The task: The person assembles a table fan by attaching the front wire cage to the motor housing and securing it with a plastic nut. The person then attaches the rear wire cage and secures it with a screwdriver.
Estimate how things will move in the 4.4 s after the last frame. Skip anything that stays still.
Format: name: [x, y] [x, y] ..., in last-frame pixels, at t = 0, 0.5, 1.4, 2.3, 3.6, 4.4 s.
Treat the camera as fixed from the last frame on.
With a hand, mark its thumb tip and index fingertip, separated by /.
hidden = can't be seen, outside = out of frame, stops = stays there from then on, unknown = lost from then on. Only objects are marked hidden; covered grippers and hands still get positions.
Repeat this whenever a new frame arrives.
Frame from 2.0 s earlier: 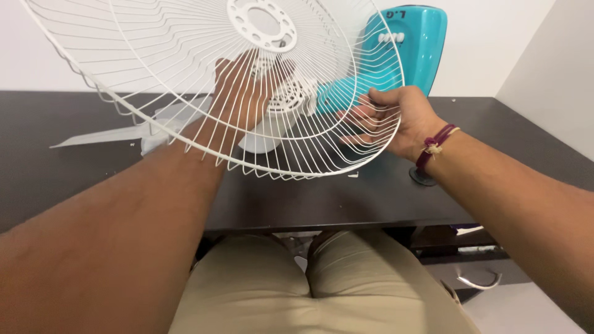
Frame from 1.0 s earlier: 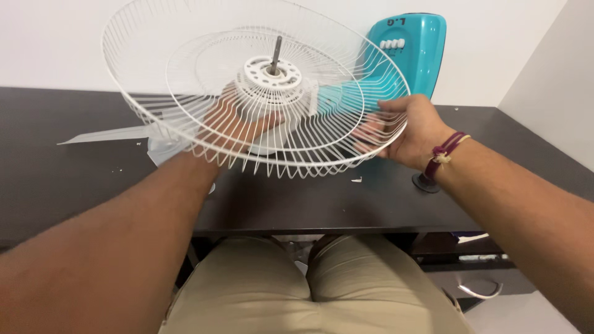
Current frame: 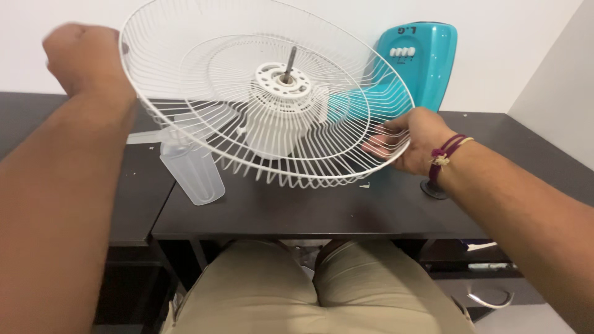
white wire fan cage: [274, 85] [279, 85] [285, 72] [284, 51] [420, 47] [361, 57]
left hand: [99, 34]/[105, 36] [203, 24]/[196, 20] outside [291, 81]/[282, 77] [298, 91]/[281, 69] [297, 91]/[279, 72]
right hand: [392, 124]/[381, 127] [392, 125]/[383, 127] [394, 118]/[379, 122] [395, 100]/[379, 102] [426, 45]/[470, 31] [397, 70]/[414, 58]

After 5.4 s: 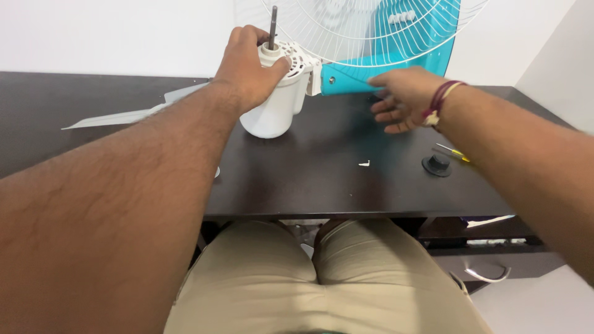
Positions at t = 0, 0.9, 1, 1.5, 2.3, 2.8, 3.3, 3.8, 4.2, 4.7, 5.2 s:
white wire fan cage: [353, 17] [353, 17] [353, 17] [353, 17] [353, 17] [353, 17] [458, 124] [433, 3] outside [325, 1] [300, 3]
white plastic nut: [271, 52] [277, 48] [275, 48] [279, 45] [279, 46] [278, 40] [273, 39] stops
left hand: [284, 65]/[263, 39] [302, 94]/[254, 29] [300, 93]/[254, 29] [307, 83]/[241, 27] [305, 86]/[244, 33] [301, 85]/[245, 31] [298, 80]/[243, 30] [298, 80]/[245, 33] [298, 80]/[248, 35] [298, 79]/[241, 29] [299, 80]/[242, 27]
right hand: [368, 78]/[376, 93] [264, 54]/[276, 45] [262, 51]/[273, 42] [268, 47]/[278, 39] [270, 61]/[286, 48] [275, 61]/[295, 41] [356, 60]/[365, 43] [330, 63]/[309, 42] [330, 49]/[311, 49] [336, 40]/[317, 32] [344, 45]/[321, 50]

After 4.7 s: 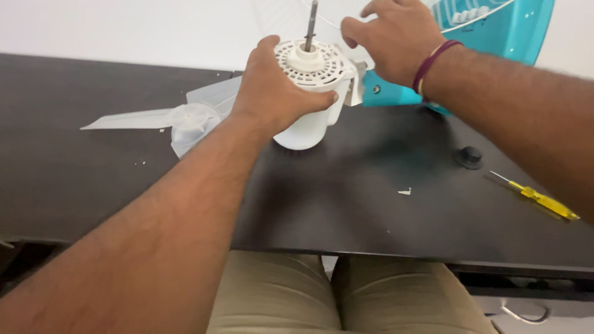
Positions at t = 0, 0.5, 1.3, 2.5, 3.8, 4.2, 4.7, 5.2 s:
white wire fan cage: [371, 14] [340, 12] [268, 19] [261, 21] stops
left hand: [330, 99]/[271, 38] [331, 99]/[272, 36] [328, 99]/[270, 40] [332, 101]/[271, 37] [333, 99]/[286, 46] [329, 97]/[281, 51] [331, 100]/[290, 41] [327, 103]/[293, 38]
right hand: [377, 51]/[356, 42] [384, 56]/[357, 60] [365, 38]/[376, 17] [284, 61]/[325, 60] [303, 66]/[301, 28] [320, 59]/[328, 47] [304, 65]/[335, 56] [328, 51]/[341, 37]

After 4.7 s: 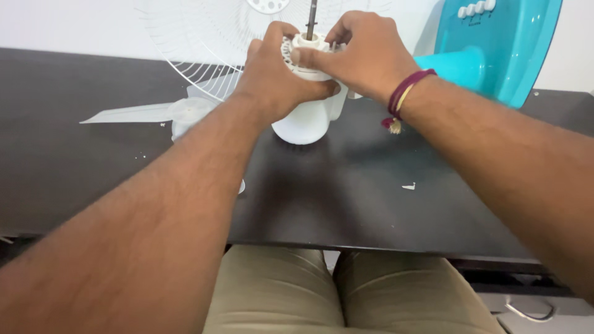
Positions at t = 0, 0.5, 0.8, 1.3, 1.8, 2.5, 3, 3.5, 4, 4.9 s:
left hand: [333, 95]/[293, 36] [329, 97]/[295, 33] [335, 94]/[284, 41] [331, 105]/[293, 44] [333, 100]/[286, 36] [331, 102]/[291, 33] [333, 99]/[284, 44] [332, 104]/[284, 43] [330, 105]/[287, 44] [326, 107]/[294, 33]
right hand: [306, 59]/[337, 51] [331, 45]/[343, 32] [313, 58]/[340, 39] [330, 52]/[338, 46] [320, 59]/[336, 46] [323, 55]/[335, 47] [320, 57]/[337, 49] [317, 58]/[336, 49] [319, 52]/[337, 49] [325, 45]/[336, 43]

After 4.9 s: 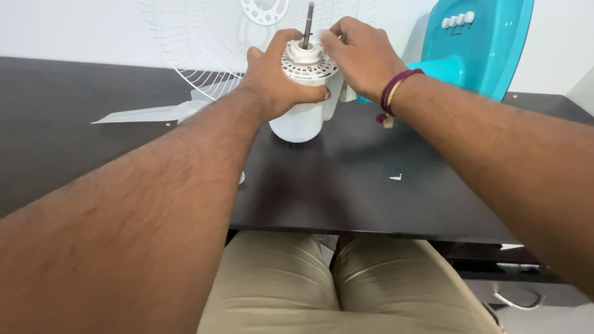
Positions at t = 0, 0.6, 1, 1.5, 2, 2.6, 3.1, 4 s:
right hand: [321, 42]/[332, 41] [320, 56]/[334, 44] [317, 56]/[336, 44] [322, 54]/[335, 44] [313, 60]/[332, 45] [311, 55]/[332, 46] [323, 47]/[331, 43] [328, 45]/[332, 42]

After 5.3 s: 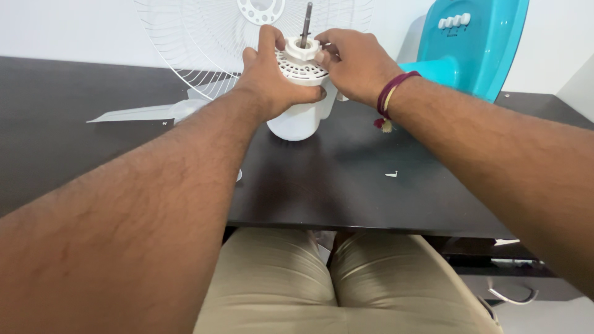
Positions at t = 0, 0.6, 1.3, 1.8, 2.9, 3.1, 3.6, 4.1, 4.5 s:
left hand: [320, 100]/[281, 42] [321, 99]/[278, 37] [322, 100]/[277, 33] stops
right hand: [319, 56]/[319, 41] [305, 60]/[319, 35] [294, 64]/[310, 23] [312, 62]/[301, 12] [300, 66]/[303, 18] [294, 62]/[298, 15] [300, 61]/[303, 13] [308, 65]/[300, 12] [301, 62]/[306, 10]

